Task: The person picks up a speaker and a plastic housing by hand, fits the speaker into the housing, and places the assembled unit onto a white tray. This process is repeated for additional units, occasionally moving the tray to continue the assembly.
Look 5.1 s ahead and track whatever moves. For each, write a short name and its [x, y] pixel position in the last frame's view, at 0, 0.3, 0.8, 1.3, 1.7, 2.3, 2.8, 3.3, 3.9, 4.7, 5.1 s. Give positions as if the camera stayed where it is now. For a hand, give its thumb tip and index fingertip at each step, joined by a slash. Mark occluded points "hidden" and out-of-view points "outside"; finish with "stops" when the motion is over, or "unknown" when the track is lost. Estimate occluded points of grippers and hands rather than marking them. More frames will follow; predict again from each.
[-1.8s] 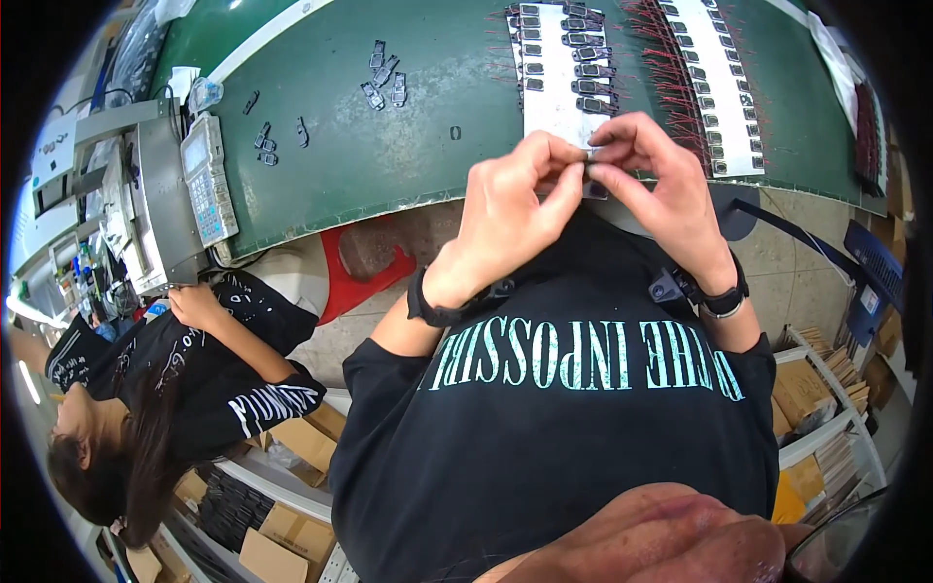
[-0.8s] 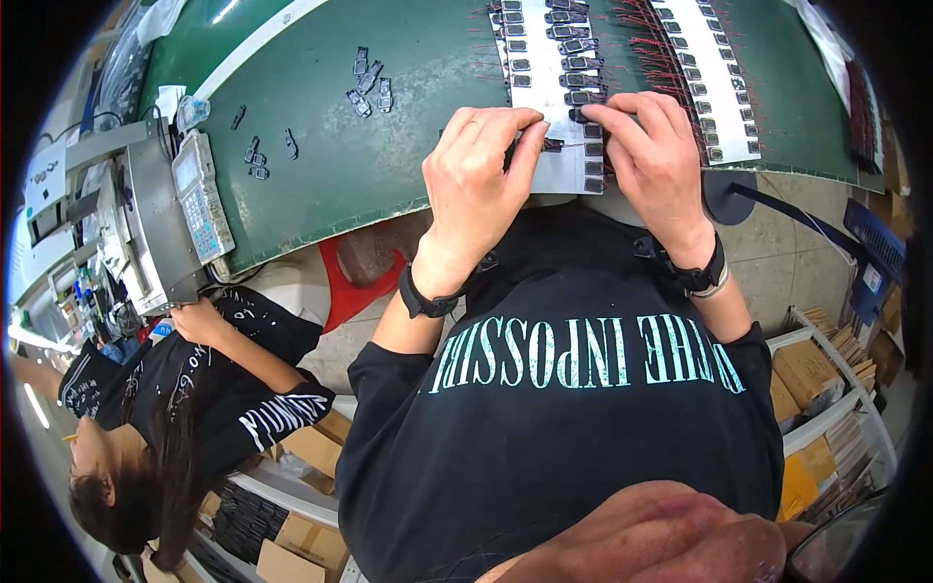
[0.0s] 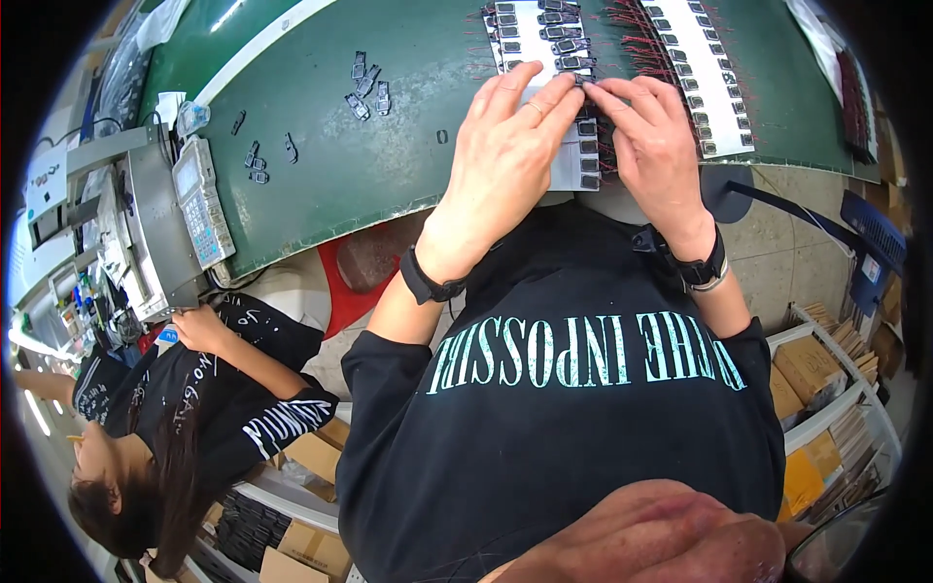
black plastic housing: [382, 98] [382, 98] [382, 98] [382, 98] [382, 98] [382, 98] [387, 90] [514, 111] [563, 132] [570, 148] [515, 108]
small wired speaker: [586, 128] [586, 128] [586, 128] [597, 132] [594, 132] [612, 135] [651, 109] [575, 153] [568, 132] [573, 147] [512, 109]
left hand: [540, 131]/[571, 101] [540, 139]/[568, 109] [522, 152]/[535, 131] [591, 181]/[591, 156] [590, 182]/[583, 156] [594, 175]/[595, 157] [405, 105]/[383, 98] [506, 132]/[498, 109] [553, 145]/[553, 120] [558, 159]/[558, 138] [493, 113]/[493, 108]
right hand: [629, 121]/[594, 88] [620, 127]/[594, 96] [617, 138]/[609, 121] [617, 134]/[614, 116] [616, 141]/[612, 124] [633, 141]/[631, 125] [667, 123]/[664, 99] [600, 160]/[587, 142] [590, 143]/[582, 128] [580, 163]/[573, 135] [603, 110]/[587, 80]

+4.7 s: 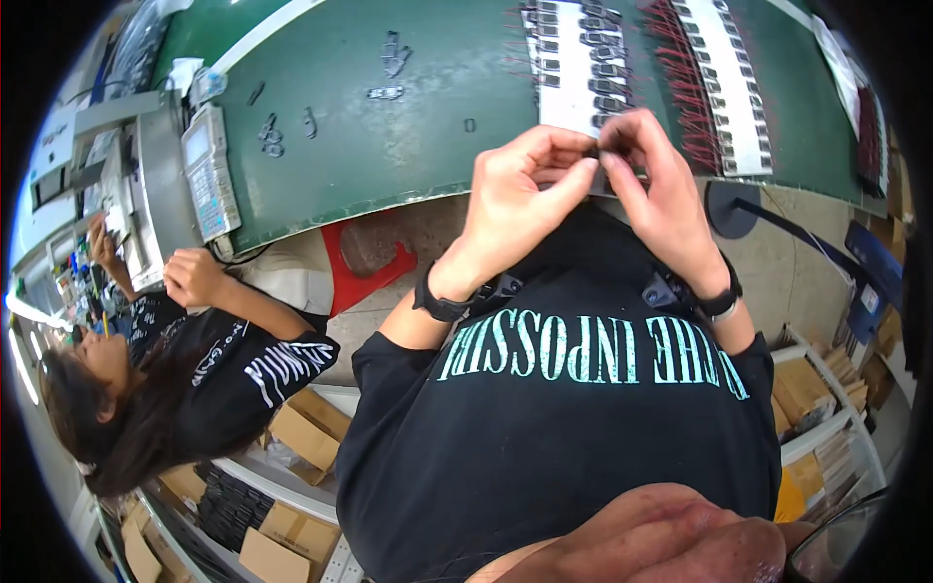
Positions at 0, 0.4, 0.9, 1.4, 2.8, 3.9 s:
black plastic housing: [595, 152] [546, 108] [561, 114] [561, 114] hidden hidden
black plastic housing: [398, 61] [398, 61] [398, 61] [398, 61] [609, 131] [594, 123]
small wired speaker: [598, 152] [543, 108] [555, 113] [555, 113] hidden hidden
left hand: [582, 161]/[584, 141] [524, 110]/[524, 105] [535, 112]/[531, 106] [393, 88]/[376, 83] [587, 152]/[598, 118] [586, 133]/[594, 97]
right hand: [603, 167]/[599, 140] [632, 120]/[620, 90] [510, 354]/[466, 302] [579, 59]/[578, 47] [629, 139]/[621, 117] [617, 117]/[612, 101]

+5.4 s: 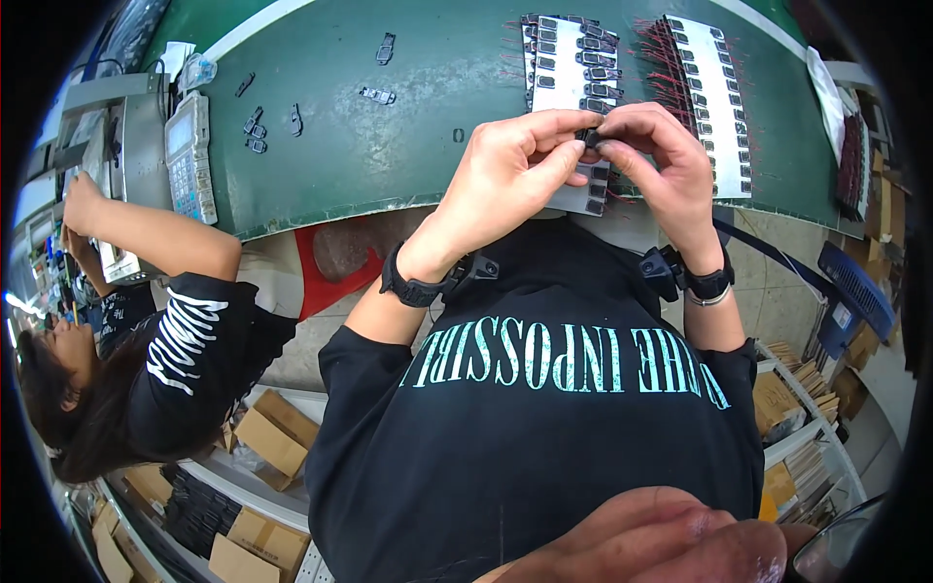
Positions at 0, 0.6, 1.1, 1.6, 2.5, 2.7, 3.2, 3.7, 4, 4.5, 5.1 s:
black plastic housing: [589, 138] [592, 160] [602, 162] [601, 150] [608, 141] [605, 137] [600, 130] [596, 123] [530, 100] [452, 52] outside
small wired speaker: [592, 138] [593, 160] [604, 161] [602, 150] [610, 141] [606, 138] [602, 130] [598, 124] [526, 101] [447, 53] outside
small wired speaker: hidden hidden hidden hidden [565, 25] [565, 25] [565, 25] [565, 25] [563, 19] [561, 10] outside
left hand: [577, 144]/[590, 117] [580, 163]/[595, 140] [592, 167]/[605, 143] [593, 158]/[603, 133] [597, 145]/[611, 132] [595, 139]/[608, 127] [591, 134]/[604, 123] [584, 136]/[584, 120] [517, 117]/[514, 106] [429, 68]/[432, 55] outside
right hand: [608, 148]/[602, 131] [605, 161]/[598, 150] [619, 170]/[617, 151] [620, 163]/[617, 143] [627, 160]/[621, 143] [624, 156]/[618, 139] [622, 151]/[614, 133] [607, 138]/[608, 112] [587, 47]/[575, 24] [565, 8]/outside outside

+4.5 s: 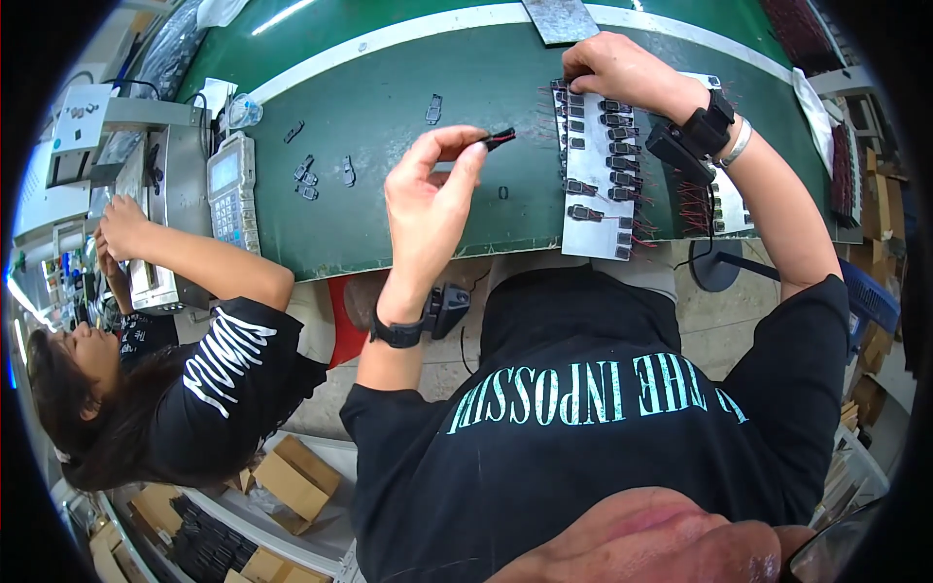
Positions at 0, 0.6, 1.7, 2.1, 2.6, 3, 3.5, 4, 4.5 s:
black plastic housing: [497, 138] [562, 77] stops
black plastic housing: [433, 109] [433, 109] [424, 105] [568, 165] [589, 183] [583, 186] [590, 195] [530, 163] [479, 151]
small wired speaker: [494, 140] [559, 77] stops
small wired speaker: [573, 86] [648, 5] [827, 206] [609, 189] [603, 183] [587, 185] [593, 195] [526, 165] [476, 154]
left hand: [473, 148]/[474, 135] [544, 72]/[542, 66] [413, 110]/[403, 116] [537, 170]/[546, 154] [577, 203]/[582, 169] [579, 202]/[578, 172] [583, 209]/[582, 188] [522, 175]/[525, 166] [463, 163]/[461, 150]
right hand: [576, 85]/[573, 75] [659, 17]/[647, 14] [831, 172]/[826, 159] [623, 198]/[613, 183] [614, 192]/[608, 178] [604, 190]/[597, 177] [604, 196]/[600, 186] [592, 150]/[579, 128] [566, 93]/[555, 86]

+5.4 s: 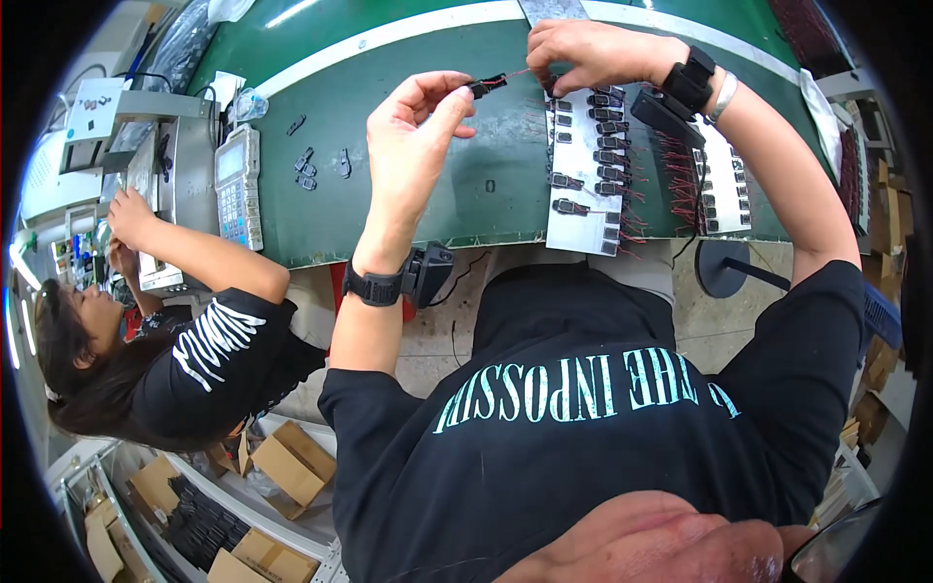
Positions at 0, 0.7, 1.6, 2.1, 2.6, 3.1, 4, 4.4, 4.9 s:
black plastic housing: [487, 85] [571, 93] stops
black plastic housing: [420, 144] [420, 144] [420, 144] [429, 144] [588, 152] [587, 158] [542, 185] [483, 165] [491, 163]
small wired speaker: [483, 86] [568, 93] stops
small wired speaker: [551, 83] [771, 150] [759, 226] [669, 212] [594, 152] [590, 158] [539, 186] [480, 168] [487, 166]
left hand: [471, 91]/[473, 79] [554, 91]/[550, 84] [410, 134]/[414, 116] [436, 155]/[441, 139] [574, 153]/[581, 142] [572, 161]/[579, 150] [529, 188]/[527, 182] [466, 170]/[465, 166] [473, 169]/[471, 164]
right hand: [555, 81]/[539, 72] [779, 156]/[766, 134] [764, 226]/[759, 213] [677, 217]/[674, 201] [610, 164]/[609, 146] [610, 163]/[606, 147] [593, 153]/[586, 147] [587, 101]/[578, 91] [575, 99]/[555, 88]

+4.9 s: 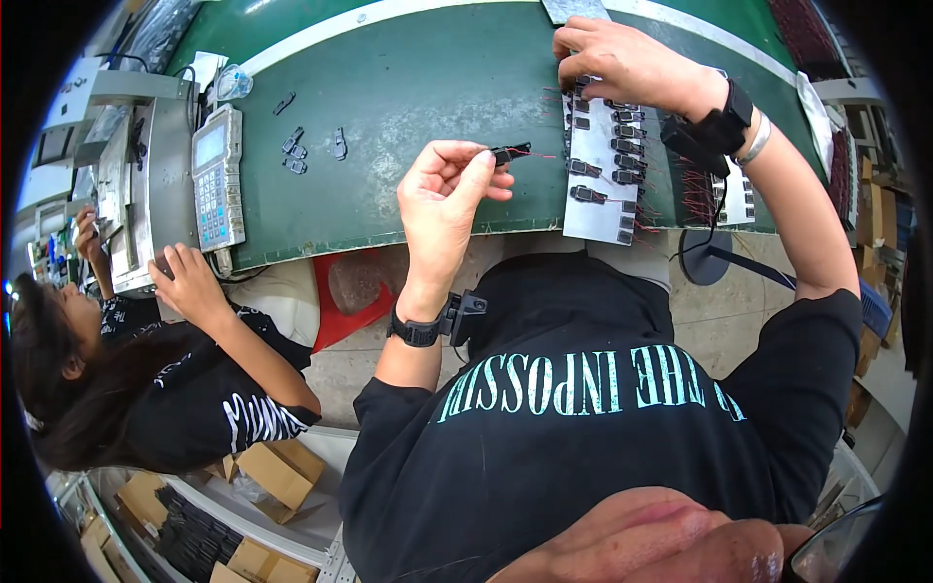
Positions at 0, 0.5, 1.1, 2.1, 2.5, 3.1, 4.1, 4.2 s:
black plastic housing: [510, 152] [518, 96] [581, 96] stops
black plastic housing: [340, 143] [340, 143] [340, 143] [361, 139] [396, 143] [413, 134] [594, 162] [596, 163]
small wired speaker: [504, 154] [512, 97] [577, 94] stops
small wired speaker: [579, 89] [579, 72] [770, 190] [686, 222] [666, 223] [640, 197] [604, 164] [605, 165]
left hand: [485, 156]/[482, 151] [498, 100]/[494, 97] [563, 87]/[554, 84] [365, 147]/[357, 143] [391, 161]/[381, 149] [421, 149]/[409, 139] [574, 162]/[580, 148] [580, 163]/[584, 148]
right hand: [588, 88]/[569, 76] [589, 80]/[574, 65] [769, 199]/[763, 186] [692, 220]/[687, 209] [670, 220]/[662, 211] [655, 192]/[645, 178] [604, 163]/[593, 143] [602, 166]/[595, 145]

